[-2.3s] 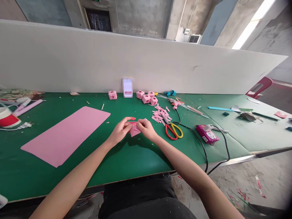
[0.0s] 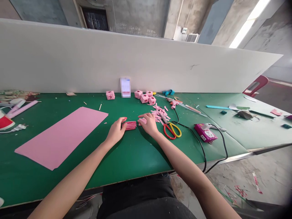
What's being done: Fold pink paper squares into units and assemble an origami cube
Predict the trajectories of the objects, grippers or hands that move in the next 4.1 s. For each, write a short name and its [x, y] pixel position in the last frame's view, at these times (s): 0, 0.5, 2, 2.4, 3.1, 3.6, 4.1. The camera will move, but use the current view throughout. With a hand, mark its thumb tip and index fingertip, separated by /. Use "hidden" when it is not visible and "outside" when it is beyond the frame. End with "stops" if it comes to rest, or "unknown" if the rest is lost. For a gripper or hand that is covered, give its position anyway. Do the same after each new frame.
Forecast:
right hand: [139, 120]/[139, 118] [136, 122]/[135, 121] [130, 125]/[130, 124] [130, 125]/[130, 121] [133, 121]/[131, 121] [132, 123]/[132, 123] [132, 122]/[131, 125]

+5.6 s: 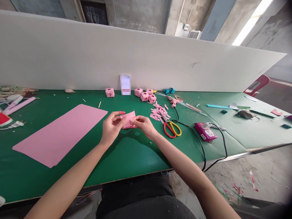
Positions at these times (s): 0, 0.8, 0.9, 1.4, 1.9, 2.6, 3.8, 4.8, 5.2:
pink paper square: [128, 119] [128, 120] [127, 119] [127, 119] [126, 119] [124, 119] [124, 120] [128, 127] [127, 125]

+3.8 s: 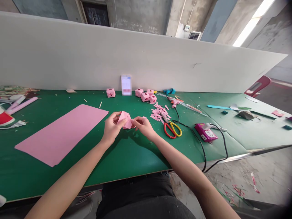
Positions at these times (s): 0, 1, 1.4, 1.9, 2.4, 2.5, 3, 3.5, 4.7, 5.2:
pink paper square: [125, 120] [128, 127] [128, 126] [124, 123] [124, 123] [124, 122] [129, 125] stops

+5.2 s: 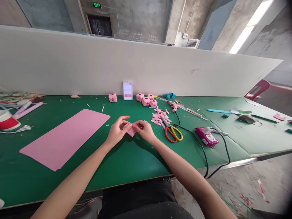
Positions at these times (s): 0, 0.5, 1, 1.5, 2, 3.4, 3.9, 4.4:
left hand: [131, 124]/[129, 118] [128, 120]/[123, 116] [131, 123]/[128, 118] [132, 126]/[129, 119] [132, 126]/[128, 119] [133, 128]/[131, 120] [132, 126]/[128, 119] [132, 125]/[128, 118]
right hand: [132, 125]/[133, 127] [137, 121]/[135, 123] [130, 130]/[133, 130] [132, 126]/[135, 129] [134, 124]/[135, 126] [134, 124]/[138, 127] [133, 124]/[134, 127] [131, 126]/[136, 129]

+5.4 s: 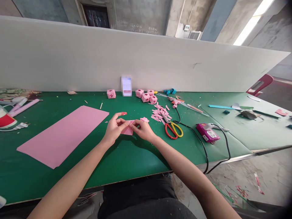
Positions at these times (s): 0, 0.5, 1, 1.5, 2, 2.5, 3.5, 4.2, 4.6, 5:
pink paper square: [128, 128] [128, 128] [128, 125] [126, 122] [128, 124] stops
left hand: [131, 121]/[126, 114] [131, 121]/[127, 115] [129, 119]/[125, 114] [127, 117]/[122, 113] [129, 119]/[125, 115] [129, 119]/[124, 114] [131, 121]/[126, 115] stops
right hand: [130, 125]/[132, 129] [130, 123]/[132, 127] [133, 119]/[132, 124] [130, 123]/[128, 124] [129, 123]/[130, 126] [130, 123]/[129, 126] [129, 127]/[134, 127] [131, 127]/[135, 128] [133, 122]/[133, 124] [132, 122]/[135, 125]

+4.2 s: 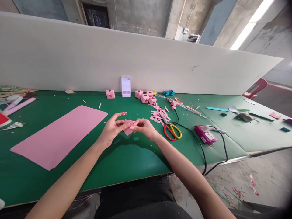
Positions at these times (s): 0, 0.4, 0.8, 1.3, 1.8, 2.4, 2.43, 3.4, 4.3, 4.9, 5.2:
right hand: [130, 128]/[135, 128] [133, 123]/[133, 124] [132, 123]/[134, 126] [132, 121]/[132, 126] [131, 123]/[133, 127] [129, 125]/[133, 128] [130, 125]/[133, 128] [130, 125]/[132, 129] [135, 120]/[133, 122] [130, 126]/[133, 126] [131, 125]/[134, 126]

